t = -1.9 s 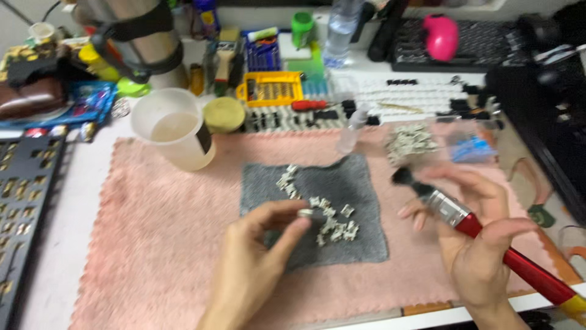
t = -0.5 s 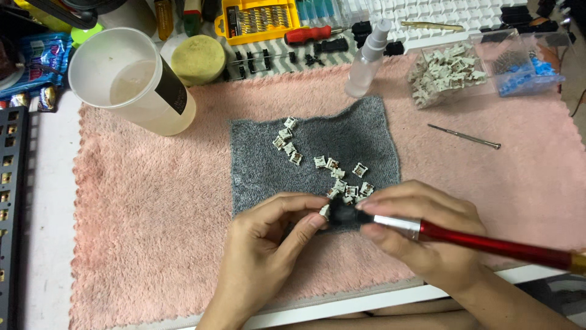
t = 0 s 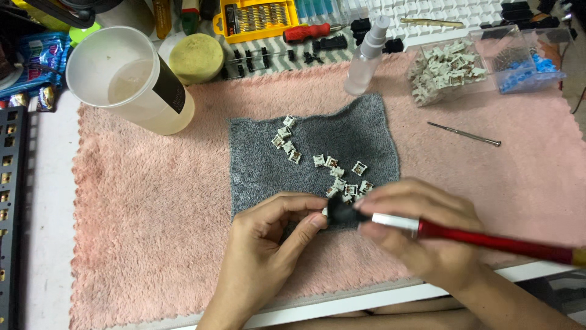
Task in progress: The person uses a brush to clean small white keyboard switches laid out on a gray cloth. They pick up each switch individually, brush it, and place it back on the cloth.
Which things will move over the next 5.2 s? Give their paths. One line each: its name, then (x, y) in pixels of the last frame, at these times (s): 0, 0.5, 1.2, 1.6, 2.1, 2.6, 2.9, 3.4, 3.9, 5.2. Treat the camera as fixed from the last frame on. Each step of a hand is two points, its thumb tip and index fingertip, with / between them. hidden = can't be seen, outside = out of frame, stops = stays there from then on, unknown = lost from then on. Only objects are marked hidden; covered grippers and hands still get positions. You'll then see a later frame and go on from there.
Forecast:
red-handled brush: (467, 237) (465, 248) (459, 263) (462, 264) (461, 257) (461, 261) (459, 262) (463, 251) stops
left hand: (323, 219)/(328, 207) (322, 218)/(327, 207) (316, 216)/(321, 200) (317, 218)/(321, 201) (316, 215)/(324, 197) (320, 221)/(318, 206) (319, 221)/(319, 207) (320, 225)/(312, 183) (321, 220)/(312, 176) (325, 221)/(320, 208)
right hand: (365, 227)/(365, 212) (363, 242)/(360, 221) (356, 249)/(359, 228) (359, 244)/(360, 225) (360, 240)/(359, 221) (360, 240)/(361, 223) (361, 243)/(359, 227) (365, 237)/(360, 221) (362, 235)/(357, 223) (366, 223)/(368, 211)

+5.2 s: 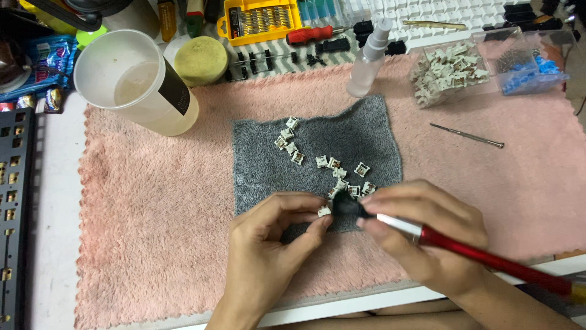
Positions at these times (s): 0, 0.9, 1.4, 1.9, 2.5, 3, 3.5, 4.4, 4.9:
red-handled brush: (467, 251) (452, 249) (455, 259) (467, 246) (459, 263) (445, 263) (435, 270) (522, 123) (574, 188)
left hand: (327, 221)/(322, 208) (327, 223)/(301, 181) (334, 225)/(327, 205) (329, 221)/(332, 197) (319, 216)/(328, 198) (318, 212)/(327, 196) (311, 210)/(328, 194) (278, 208)/(312, 185) (334, 217)/(324, 183)
right hand: (368, 223)/(370, 211) (358, 224)/(355, 210) (361, 235)/(358, 219) (368, 225)/(371, 210) (371, 237)/(365, 217) (360, 231)/(354, 214) (381, 222)/(366, 217) (492, 76)/(504, 53) (513, 109)/(545, 73)

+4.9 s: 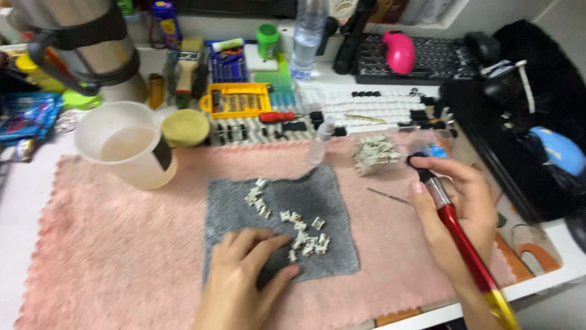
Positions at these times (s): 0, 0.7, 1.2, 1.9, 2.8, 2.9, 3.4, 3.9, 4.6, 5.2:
red-handled brush: (457, 237) (407, 291) (389, 300) (394, 297) (396, 296) (397, 288) (394, 285) (393, 292) (397, 294) (408, 286)
small white keyboard switch: (293, 256) (287, 250) (292, 260) (294, 264) (295, 270) (295, 271) (293, 269) stops
left hand: (297, 267)/(288, 236) (282, 264)/(290, 243) (293, 272)/(292, 255) (289, 275)/(293, 261) (287, 282)/(292, 270) (289, 278)/(297, 269) (288, 276)/(297, 267) (288, 275)/(298, 264) (290, 276)/(297, 262) (286, 272)/(297, 259)
right hand: (416, 183)/(430, 162) (335, 270)/(332, 251) (320, 277)/(319, 256) (320, 273)/(319, 255) (319, 287)/(311, 265) (322, 272)/(315, 255) (321, 268)/(315, 253) (316, 274)/(311, 257) (317, 268)/(315, 256) (333, 261)/(330, 244)

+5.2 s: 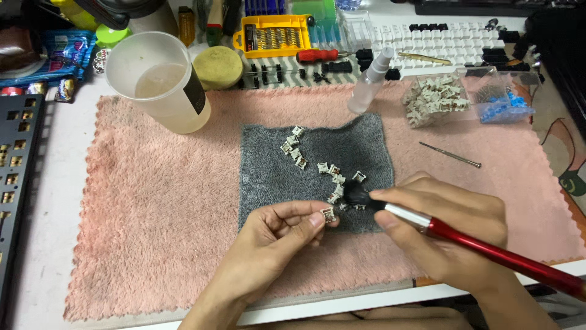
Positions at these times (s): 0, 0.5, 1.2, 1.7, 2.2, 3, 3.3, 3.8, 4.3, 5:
red-handled brush: (472, 246) (460, 261) (457, 243) (465, 242) (477, 259) (478, 276) (479, 276) (469, 260) (473, 277) (482, 243)
left hand: (322, 221)/(333, 210) (322, 221)/(336, 204) (320, 219)/(328, 200) (320, 219)/(323, 206) (329, 231)/(330, 213) (331, 231)/(333, 212) (332, 231)/(333, 213) (330, 226)/(332, 212) stops
right hand: (379, 213)/(376, 193) (367, 220)/(366, 202) (370, 213)/(373, 195) (377, 230)/(371, 214) (383, 231)/(382, 212) (377, 254)/(373, 230) (376, 239)/(373, 218) (375, 228)/(377, 212) (372, 245)/(369, 222) (424, 204)/(403, 174)

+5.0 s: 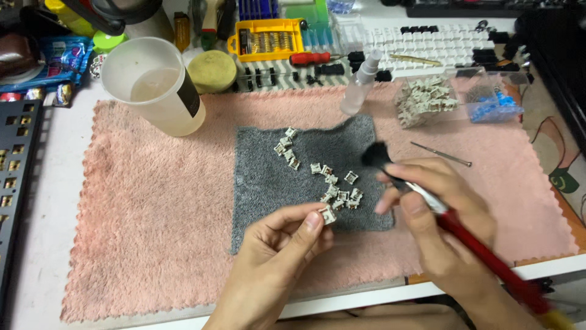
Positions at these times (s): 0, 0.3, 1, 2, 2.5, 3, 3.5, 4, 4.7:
red-handled brush: (465, 238) (413, 259) (496, 129) (426, 245) (431, 246) (496, 278) (524, 299) (525, 299) (518, 292)
small white keyboard switch: (294, 163) (294, 163) (294, 163) (292, 160) (297, 185) (345, 218) (354, 240) (351, 239) (346, 229)
left hand: (319, 221)/(328, 209) (326, 230)/(333, 221) (264, 189)/(286, 178) (283, 172)/(291, 160) (296, 201)/(300, 176) (350, 251)/(352, 214) (353, 258)/(360, 240) (351, 247)/(357, 232) (348, 239)/(355, 228)
right hand: (410, 202)/(390, 172) (355, 236)/(343, 210) (473, 87)/(467, 73) (373, 206)/(393, 187) (378, 205)/(389, 190) (395, 243)/(386, 229) (401, 267)/(414, 245) (407, 262)/(413, 248) (405, 252)/(409, 240)

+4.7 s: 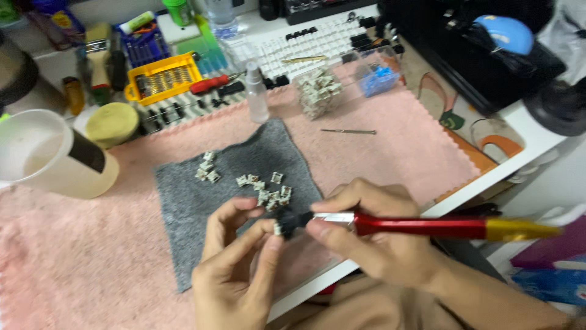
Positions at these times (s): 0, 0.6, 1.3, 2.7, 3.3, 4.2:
red-handled brush: (407, 226) (392, 218) (392, 224) (385, 247) (388, 251) (387, 238)
small white keyboard switch: (277, 228) (275, 222) (272, 227) (266, 226) (268, 226) (255, 226)
left hand: (274, 236)/(279, 224) (276, 233)/(281, 219) (275, 236)/(282, 229) (275, 237)/(273, 225) (274, 239)/(271, 223) (250, 232)/(265, 225)
right hand: (317, 228)/(320, 217) (309, 223)/(310, 209) (311, 224)/(310, 210) (304, 238)/(308, 221) (311, 228)/(317, 214) (314, 221)/(319, 206)

